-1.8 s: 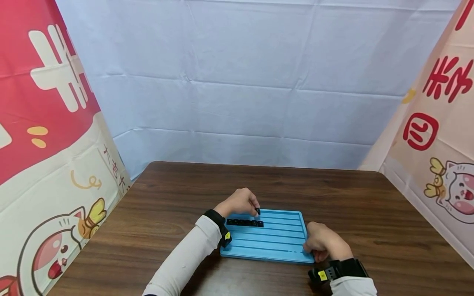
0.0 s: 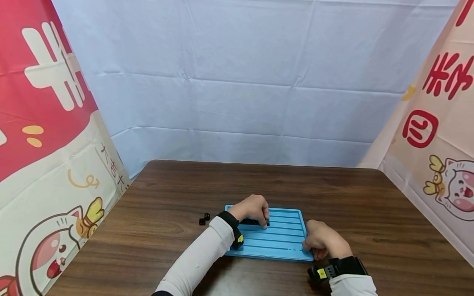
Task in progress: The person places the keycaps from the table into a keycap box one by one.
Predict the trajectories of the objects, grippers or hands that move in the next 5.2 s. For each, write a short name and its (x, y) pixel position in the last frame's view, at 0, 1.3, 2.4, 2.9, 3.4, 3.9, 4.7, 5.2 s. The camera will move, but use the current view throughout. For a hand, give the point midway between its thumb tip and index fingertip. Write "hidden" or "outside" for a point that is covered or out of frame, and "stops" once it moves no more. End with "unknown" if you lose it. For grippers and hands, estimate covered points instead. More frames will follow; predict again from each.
left hand: (272, 223) (272, 223) (265, 208) (259, 210) (247, 212) (236, 211) (219, 216) (213, 219)

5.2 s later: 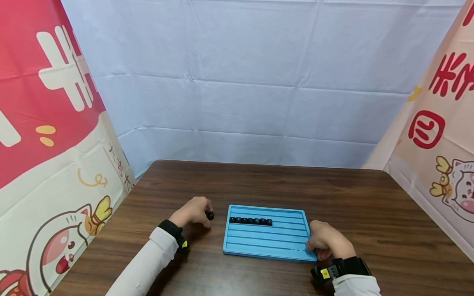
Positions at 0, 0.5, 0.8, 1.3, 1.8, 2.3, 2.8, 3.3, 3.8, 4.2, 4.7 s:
black keycap: hidden hidden hidden hidden (207, 216) (206, 205) (213, 207) (216, 206) (218, 205) stops
left hand: (216, 219) (213, 220) (212, 221) (211, 221) (211, 217) (211, 209) (219, 207) (221, 208) (225, 207) stops

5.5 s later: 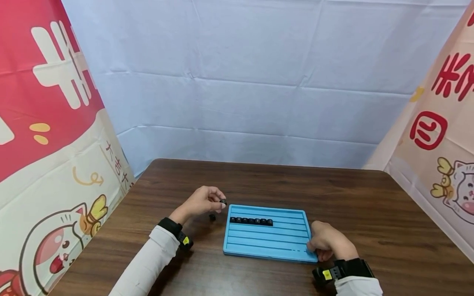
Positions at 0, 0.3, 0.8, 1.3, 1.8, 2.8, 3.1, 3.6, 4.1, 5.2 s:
black keycap: (223, 201) (223, 202) (226, 202) (227, 203) (232, 203) (246, 204) (250, 204) (255, 206) (262, 209) (276, 214)
left hand: (230, 203) (229, 203) (232, 204) (232, 205) (237, 205) (253, 205) (256, 206) (262, 207) (269, 211) (283, 215)

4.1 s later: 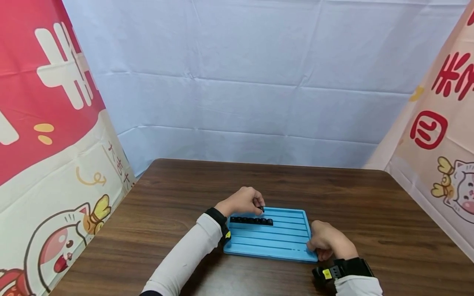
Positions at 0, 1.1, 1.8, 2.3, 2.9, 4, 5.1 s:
black keycap: (261, 209) (276, 213) (277, 220) stops
left hand: (268, 210) (283, 214) (283, 220) (282, 223) (281, 224) (284, 216) (269, 213)

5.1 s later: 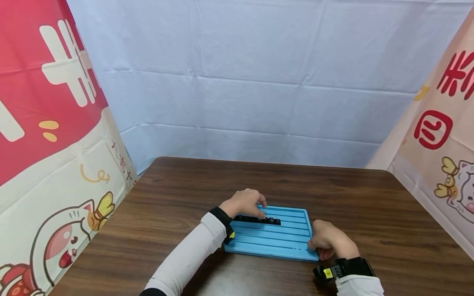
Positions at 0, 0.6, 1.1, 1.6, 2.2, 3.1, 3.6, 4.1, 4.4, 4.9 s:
black keycap: hidden hidden hidden hidden hidden hidden (217, 208) (220, 202) (222, 204) (227, 205)
left hand: (271, 212) (256, 213) (241, 209) (229, 212) (226, 216) (223, 217) (226, 213) (230, 205) (232, 207) (236, 208)

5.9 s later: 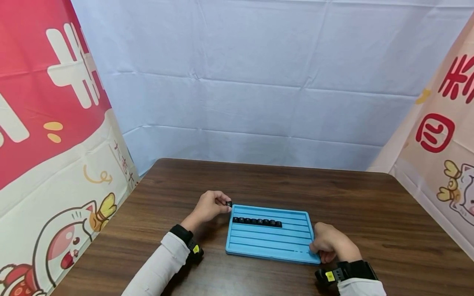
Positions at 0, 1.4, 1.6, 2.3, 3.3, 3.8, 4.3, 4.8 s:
black keycap: (229, 204) (242, 206) (247, 207) (259, 211) (278, 214) (285, 219) (289, 222) (287, 224)
left hand: (235, 206) (250, 208) (254, 209) (266, 213) (284, 216) (291, 219) (294, 223) (293, 225)

